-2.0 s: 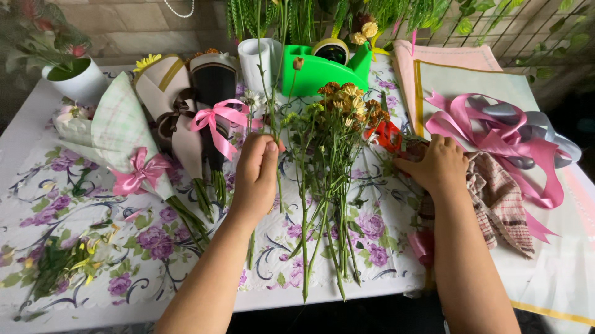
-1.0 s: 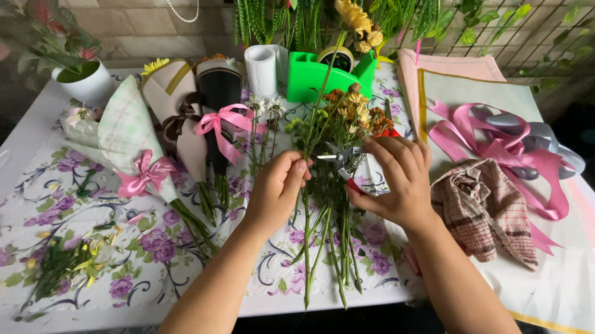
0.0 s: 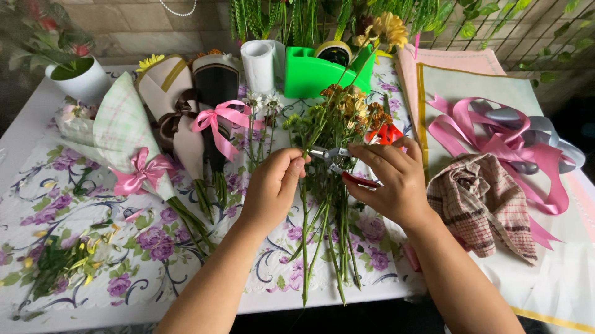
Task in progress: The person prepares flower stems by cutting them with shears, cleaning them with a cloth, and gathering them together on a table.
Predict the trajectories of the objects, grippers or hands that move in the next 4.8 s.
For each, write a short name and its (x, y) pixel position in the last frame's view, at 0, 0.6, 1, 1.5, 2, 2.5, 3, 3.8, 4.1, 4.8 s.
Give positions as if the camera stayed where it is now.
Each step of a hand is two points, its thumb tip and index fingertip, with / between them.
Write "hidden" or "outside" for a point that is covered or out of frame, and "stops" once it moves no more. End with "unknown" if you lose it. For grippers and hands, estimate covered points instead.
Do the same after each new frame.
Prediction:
red-handled pruning shears: (344, 161) (379, 136) (355, 152) (350, 154) (351, 152) (388, 129) (423, 114) (421, 112) (423, 111) (369, 147)
yellow flower stem: (327, 113) (307, 108) (320, 116) (328, 114) (326, 115) (306, 106) (291, 111) (283, 123) (275, 145) (279, 144)
green chrysanthemum stem: (305, 192) (305, 192) (305, 192) (305, 192) (305, 192) (305, 192) (305, 192) (305, 192) (305, 192) (299, 180)
left hand: (300, 160)/(308, 159) (287, 153)/(299, 157) (296, 158)/(308, 163) (301, 161)/(312, 167) (300, 160)/(312, 167) (289, 153)/(302, 160) (283, 149)/(297, 156) (273, 147)/(276, 149) (267, 162)/(261, 174) (310, 179)/(297, 188)
right hand: (345, 172)/(351, 148) (366, 162)/(394, 121) (349, 174)/(373, 131) (350, 167)/(365, 138) (351, 165)/(367, 140) (372, 156)/(405, 121) (397, 140)/(447, 107) (397, 138)/(445, 106) (399, 136)/(446, 107) (363, 175)/(383, 124)

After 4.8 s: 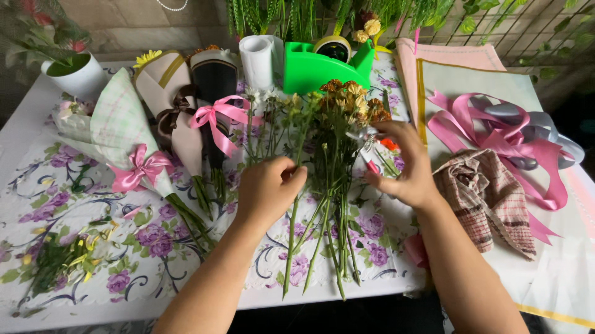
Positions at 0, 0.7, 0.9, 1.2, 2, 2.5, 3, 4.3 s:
red-handled pruning shears: (368, 143) (345, 160) (344, 160) (344, 160) (345, 159) (346, 158) (337, 164) (324, 181)
green chrysanthemum stem: (297, 176) (290, 168) (287, 165) (285, 167) (284, 175) (279, 153) (290, 152) (286, 145)
left hand: (308, 175)/(296, 184) (304, 163)/(293, 165) (301, 164)/(277, 138) (292, 155)/(268, 130) (295, 169)/(276, 157) (277, 146)/(281, 134) (288, 154)/(294, 136) (294, 151)/(288, 135)
right hand: (362, 171)/(382, 120) (349, 189)/(346, 146) (349, 189)/(346, 145) (348, 189)/(347, 146) (348, 191)/(346, 147) (349, 190)/(349, 143) (337, 194)/(346, 142) (331, 192)/(328, 163)

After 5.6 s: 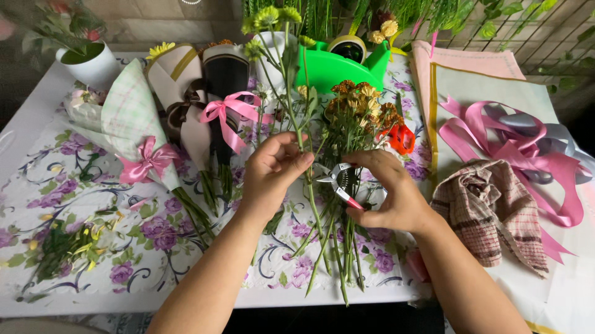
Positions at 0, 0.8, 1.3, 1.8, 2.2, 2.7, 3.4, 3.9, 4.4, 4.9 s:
red-handled pruning shears: (342, 181) (339, 184) (329, 195) (330, 194) (336, 183) (399, 144) (347, 172) (386, 142) (373, 156) (375, 159)
green chrysanthemum stem: (300, 141) (305, 144) (287, 140) (285, 142) (285, 139) (294, 139) (316, 153) (317, 152) (329, 161) (328, 161)
left hand: (310, 155)/(303, 137) (314, 160)/(305, 138) (300, 147)/(283, 134) (298, 147)/(281, 136) (295, 146)/(282, 133) (298, 148)/(298, 129) (317, 165)/(318, 144) (317, 166)/(318, 147) (329, 178)/(333, 157) (329, 178)/(333, 156)
right hand: (345, 209)/(346, 157) (345, 214)/(344, 163) (337, 210)/(334, 174) (339, 202)/(336, 182) (346, 197)/(346, 171) (385, 168)/(412, 123) (343, 206)/(354, 153) (372, 170)/(400, 125) (362, 178)/(393, 137) (362, 178)/(392, 135)

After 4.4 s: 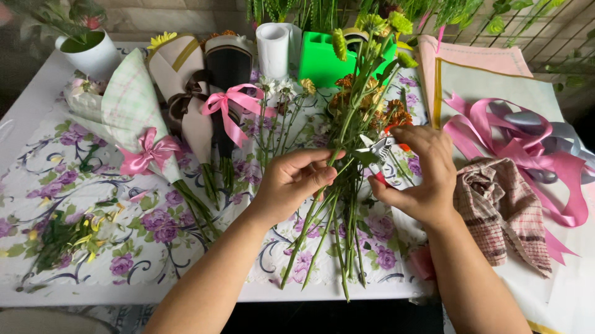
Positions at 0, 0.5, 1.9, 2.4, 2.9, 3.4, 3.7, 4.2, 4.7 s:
red-handled pruning shears: (378, 152) (380, 155) (442, 123) (429, 123) (392, 143) (384, 148) (383, 146) stops
green chrysanthemum stem: (334, 156) (333, 156) (301, 139) (311, 144) (333, 157) (334, 159) stops
left hand: (333, 173)/(337, 152) (333, 173)/(337, 152) (306, 149)/(314, 136) (314, 153)/(313, 137) (330, 169)/(329, 155) (333, 172)/(333, 157) (337, 176)/(338, 160) stops
right hand: (367, 174)/(399, 133) (366, 174)/(398, 131) (420, 147)/(455, 112) (405, 150)/(457, 111) (376, 170)/(411, 121) (373, 175)/(401, 131) (371, 175)/(400, 131) (367, 175)/(399, 130) (364, 175)/(398, 129)

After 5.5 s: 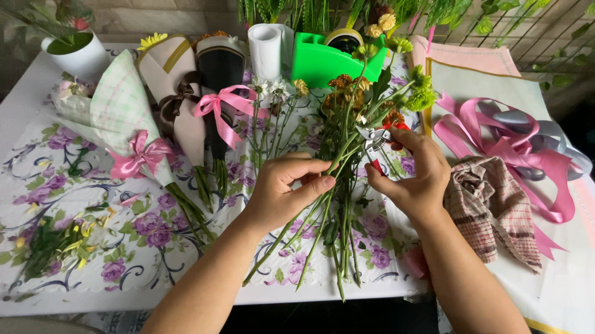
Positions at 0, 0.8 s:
red-handled pruning shears: (376, 144) (408, 131)
green chrysanthemum stem: (334, 164) (323, 153)
left hand: (333, 179)/(334, 166) (321, 166)/(319, 152)
right hand: (362, 164)/(395, 132) (383, 155)/(425, 124)

